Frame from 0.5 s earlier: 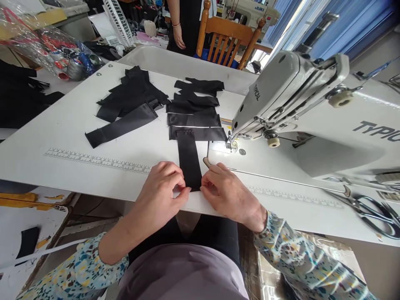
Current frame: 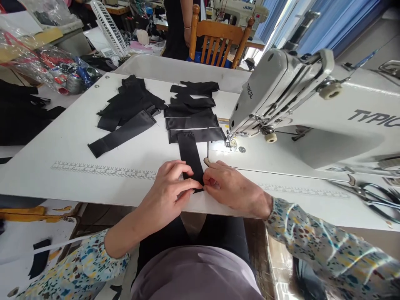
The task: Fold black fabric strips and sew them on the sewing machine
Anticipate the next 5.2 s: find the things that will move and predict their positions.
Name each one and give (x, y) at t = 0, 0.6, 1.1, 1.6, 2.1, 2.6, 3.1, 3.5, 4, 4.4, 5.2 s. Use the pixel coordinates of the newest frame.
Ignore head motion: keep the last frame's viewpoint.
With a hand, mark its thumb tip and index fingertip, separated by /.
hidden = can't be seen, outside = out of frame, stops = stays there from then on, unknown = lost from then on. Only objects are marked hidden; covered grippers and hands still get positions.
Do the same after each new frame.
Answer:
left hand: (188, 185)/(200, 188) (187, 186)/(202, 194) (188, 186)/(201, 194) (193, 192)/(207, 181) (195, 181)/(200, 182) (195, 178)/(201, 174) (191, 178)/(198, 176) (194, 178)/(202, 174) stops
right hand: (209, 183)/(208, 188) (210, 184)/(208, 189) (221, 202)/(204, 187) (212, 194)/(204, 183) (209, 184)/(205, 181) (209, 178)/(203, 172) (207, 177)/(201, 176) (209, 178)/(203, 178) (209, 178)/(204, 178) (209, 178)/(205, 179) (212, 179)/(209, 183)

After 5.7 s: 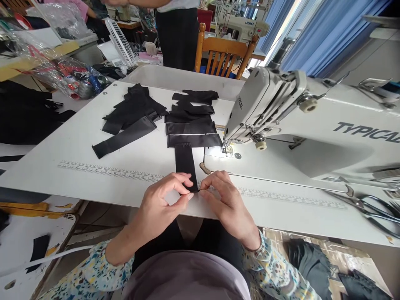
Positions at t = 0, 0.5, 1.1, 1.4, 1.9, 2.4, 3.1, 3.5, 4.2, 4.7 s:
black fabric strip: (185, 165) (187, 169) (186, 169) (186, 168) (185, 168) (185, 165) (178, 169) (193, 180) (181, 167) (179, 157)
left hand: (189, 192)/(187, 199) (189, 199)/(184, 204) (185, 193)/(184, 202) (185, 192)/(183, 202) (185, 192)/(182, 201) (185, 192)/(197, 199) (176, 200)/(189, 210) (202, 215)/(200, 219) (174, 195)/(192, 212) (192, 194)/(185, 209)
right hand: (204, 189)/(203, 195) (207, 195)/(204, 203) (207, 193)/(206, 200) (207, 192)/(207, 199) (208, 192)/(207, 198) (207, 190)/(207, 195) (205, 193)/(206, 195) (215, 205)/(224, 207) (204, 190)/(207, 194) (206, 189)/(206, 194)

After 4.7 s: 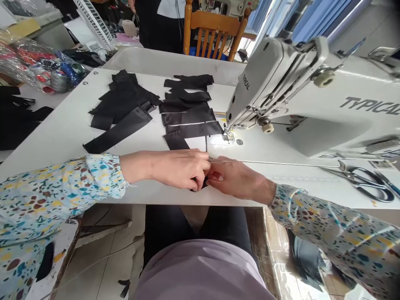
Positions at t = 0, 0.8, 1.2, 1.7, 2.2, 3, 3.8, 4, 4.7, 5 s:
black fabric strip: (182, 148) (181, 149) (174, 151) (182, 148) (187, 145) (186, 145) (185, 145) (186, 145) (185, 149) (179, 150)
left hand: (200, 185)/(196, 200) (197, 190)/(197, 195) (201, 188)/(206, 188) (221, 157)/(227, 157) (223, 153)/(225, 156) (223, 156)/(227, 157) (223, 147)/(227, 151) (223, 145)/(225, 149) (215, 165)/(220, 153) (202, 166)/(211, 155)
right hand: (212, 178)/(213, 183) (211, 177)/(214, 182) (221, 169)/(220, 173) (235, 164)/(225, 153) (235, 156)/(224, 149) (233, 159)/(224, 148) (238, 154)/(224, 145) (238, 153)/(224, 146) (226, 160)/(221, 162) (215, 166)/(211, 161)

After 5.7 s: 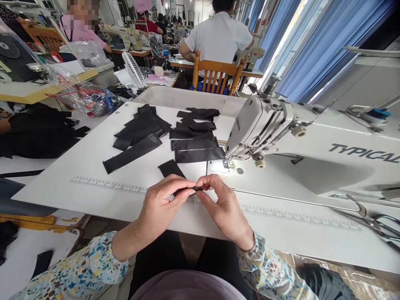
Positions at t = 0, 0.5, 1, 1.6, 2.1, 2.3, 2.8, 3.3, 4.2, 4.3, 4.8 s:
black fabric strip: (176, 173) (177, 173) (177, 175) (180, 189) (183, 186) (184, 185) (183, 185) (182, 185) (182, 184) (182, 184) (179, 177)
left hand: (191, 189)/(197, 186) (189, 189)/(191, 190) (191, 193)/(185, 199) (185, 217)/(190, 224) (184, 214)/(186, 221) (184, 212)/(184, 221) (184, 213)/(182, 223) (182, 213)/(181, 223) (178, 217)/(193, 220) (176, 221)/(191, 222) (176, 208)/(185, 231)
right hand: (201, 191)/(197, 188) (201, 189)/(197, 188) (201, 191)/(198, 195) (206, 215)/(202, 222) (203, 211)/(203, 219) (203, 210)/(204, 218) (204, 210)/(204, 216) (203, 208)/(203, 215) (203, 206)/(206, 210) stops

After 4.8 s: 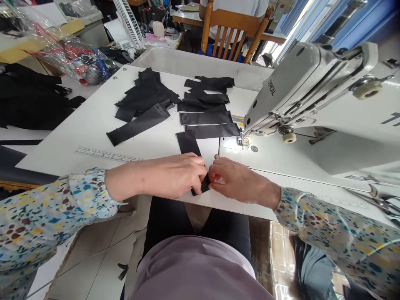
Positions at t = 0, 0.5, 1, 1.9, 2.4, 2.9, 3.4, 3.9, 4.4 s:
black fabric strip: (192, 151) (189, 151) (188, 149) (201, 150) (200, 146) stops
left hand: (190, 181)/(199, 203) (206, 187)/(201, 201) (207, 181)/(210, 194) (240, 155)/(241, 161) (243, 148)/(242, 154) (240, 153)/(243, 159) (241, 152)/(242, 159) (240, 152)/(239, 159) (240, 148)/(239, 155)
right hand: (215, 181)/(217, 183) (214, 179)/(218, 184) (227, 172)/(223, 174) (252, 162)/(241, 155) (252, 154)/(240, 146) (254, 159)/(243, 151) (252, 158)/(241, 150) (250, 161)/(239, 150) (250, 158)/(241, 146)

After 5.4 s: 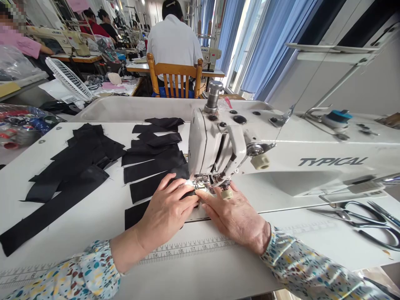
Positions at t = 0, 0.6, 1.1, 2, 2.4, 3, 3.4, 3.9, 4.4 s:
left hand: (194, 198)/(196, 203) (193, 197)/(196, 203) (194, 197)/(197, 202) (190, 204)/(193, 208) (190, 202)/(198, 206) (190, 206)/(198, 211) (189, 206)/(197, 212) (190, 207)/(199, 205) (191, 209)/(202, 202)
right hand: (206, 203)/(197, 191) (205, 203)/(197, 191) (205, 201)/(197, 191) (207, 216)/(196, 205) (210, 212)/(200, 204) (208, 213)/(196, 205) (209, 210)/(197, 204) (209, 215)/(197, 206) (212, 215)/(200, 205)

